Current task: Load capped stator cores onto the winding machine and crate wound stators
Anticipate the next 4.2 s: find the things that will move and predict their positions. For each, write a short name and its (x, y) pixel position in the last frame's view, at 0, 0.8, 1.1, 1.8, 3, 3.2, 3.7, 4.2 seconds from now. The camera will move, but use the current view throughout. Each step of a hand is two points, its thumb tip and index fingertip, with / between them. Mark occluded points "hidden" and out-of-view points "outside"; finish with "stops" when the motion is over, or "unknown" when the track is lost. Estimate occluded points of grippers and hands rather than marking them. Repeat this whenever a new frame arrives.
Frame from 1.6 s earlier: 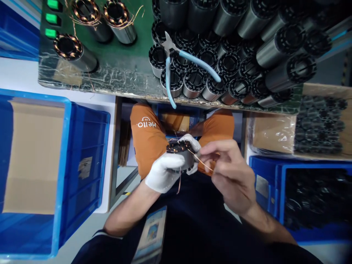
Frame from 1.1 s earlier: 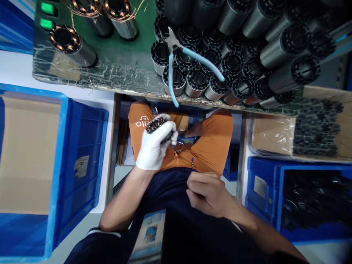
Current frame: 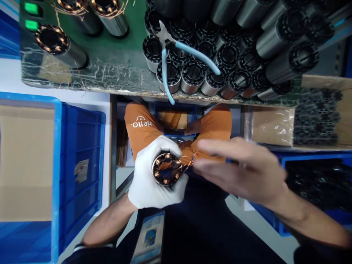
copper-wound stator: (167, 169) (178, 178) (197, 159) (203, 173) (144, 154) (110, 154) (119, 66) (124, 55)
copper-wound stator: (112, 13) (112, 13) (112, 13) (112, 13) (112, 13) (107, 17) (150, 109) (177, 165)
left hand: (181, 174)/(178, 161) (194, 186)/(190, 162) (200, 193)/(184, 175) (203, 169)/(205, 173) (144, 158)/(146, 142) (120, 155)/(106, 138) (133, 73)/(113, 50) (192, 188)/(176, 127)
right hand: (201, 161)/(205, 158) (204, 180)/(222, 193) (206, 165)/(219, 174) (229, 191)/(229, 188) (155, 104)/(143, 79) (115, 24)/(104, 14) (127, 127)/(148, 123) (188, 170)/(173, 167)

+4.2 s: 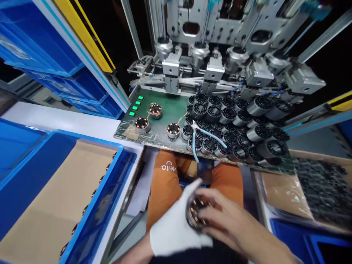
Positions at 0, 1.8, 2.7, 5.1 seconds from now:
copper-wound stator: (197, 212) (191, 192) (190, 198) (212, 205)
left hand: (213, 237)/(198, 176) (199, 204)/(196, 176) (213, 218)/(202, 191) (217, 247)/(201, 217)
right hand: (207, 219)/(196, 212) (215, 209)/(218, 216) (195, 227)/(206, 243) (221, 209)/(231, 223)

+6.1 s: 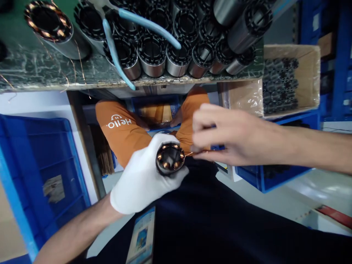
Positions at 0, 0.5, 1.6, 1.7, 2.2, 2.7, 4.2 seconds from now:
copper-wound stator: (171, 159) (157, 175) (3, 40) (6, 39) stops
copper-wound stator: outside outside (68, 173) (142, 190) (128, 150) (113, 151) (121, 140)
left hand: (180, 161)/(180, 153) (161, 169)/(170, 186) (29, 44)/outside (53, 88)/outside (157, 159)/(129, 109) (131, 147)/(135, 133) (150, 134)/(139, 128)
right hand: (194, 160)/(206, 156) (172, 165)/(190, 171) (122, 173)/(110, 172) (171, 179)/(157, 186) (168, 136)/(132, 135) (152, 193)/(154, 197) (176, 171)/(190, 171)

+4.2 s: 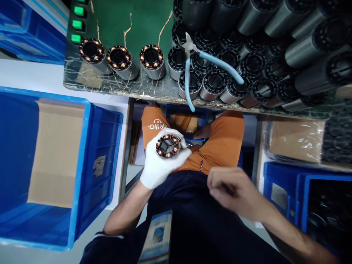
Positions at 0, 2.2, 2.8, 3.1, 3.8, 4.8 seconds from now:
copper-wound stator: (168, 147) (201, 184) (211, 174) (202, 175) (195, 177) (156, 156)
wire cutters with light blue handles: (198, 62) (198, 62) (198, 62) (198, 62) (198, 62) (202, 132)
left hand: (192, 149)/(182, 139) (202, 193)/(199, 175) (216, 175)/(218, 172) (211, 181)/(209, 173) (209, 175)/(203, 179) (172, 154)/(157, 139)
right hand: (206, 191)/(220, 197) (216, 179)/(224, 185) (230, 197)/(232, 195) (225, 173)/(239, 184) (224, 169)/(229, 175) unknown

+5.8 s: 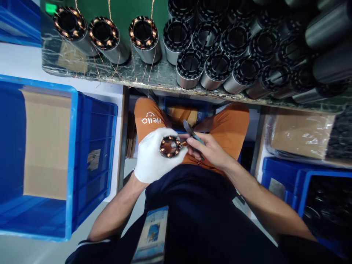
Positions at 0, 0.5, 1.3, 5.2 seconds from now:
copper-wound stator: (171, 147) (191, 160) (192, 158) (63, 205)
copper-wound stator: (75, 30) (75, 30) (75, 30) (129, 138)
wire cutters with light blue handles: (194, 136) (219, 144) (215, 165) (194, 158)
left hand: (183, 145)/(177, 135) (191, 180)/(197, 161) (207, 168)/(199, 156) (163, 146)/(125, 112)
right hand: (185, 140)/(178, 139) (194, 178)/(194, 150) (227, 169)/(202, 150) (195, 169)/(185, 147)

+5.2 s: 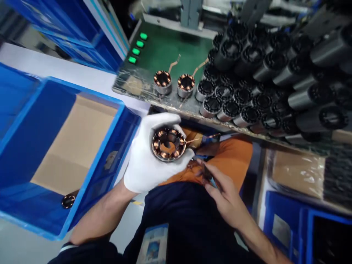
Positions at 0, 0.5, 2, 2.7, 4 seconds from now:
copper-wound stator: (168, 144) (179, 170) (198, 167) (206, 172) (208, 168)
wire cutters with light blue handles: (205, 173) (210, 177) (228, 183) (223, 179) (223, 163)
left hand: (191, 154)/(178, 127) (200, 172)/(196, 152) (215, 189)/(211, 167) (212, 179)/(208, 170) (214, 177)/(212, 159)
right hand: (205, 183)/(198, 162) (205, 184)/(197, 161) (233, 184)/(213, 164) (233, 181)/(212, 163) (209, 183)/(209, 165)

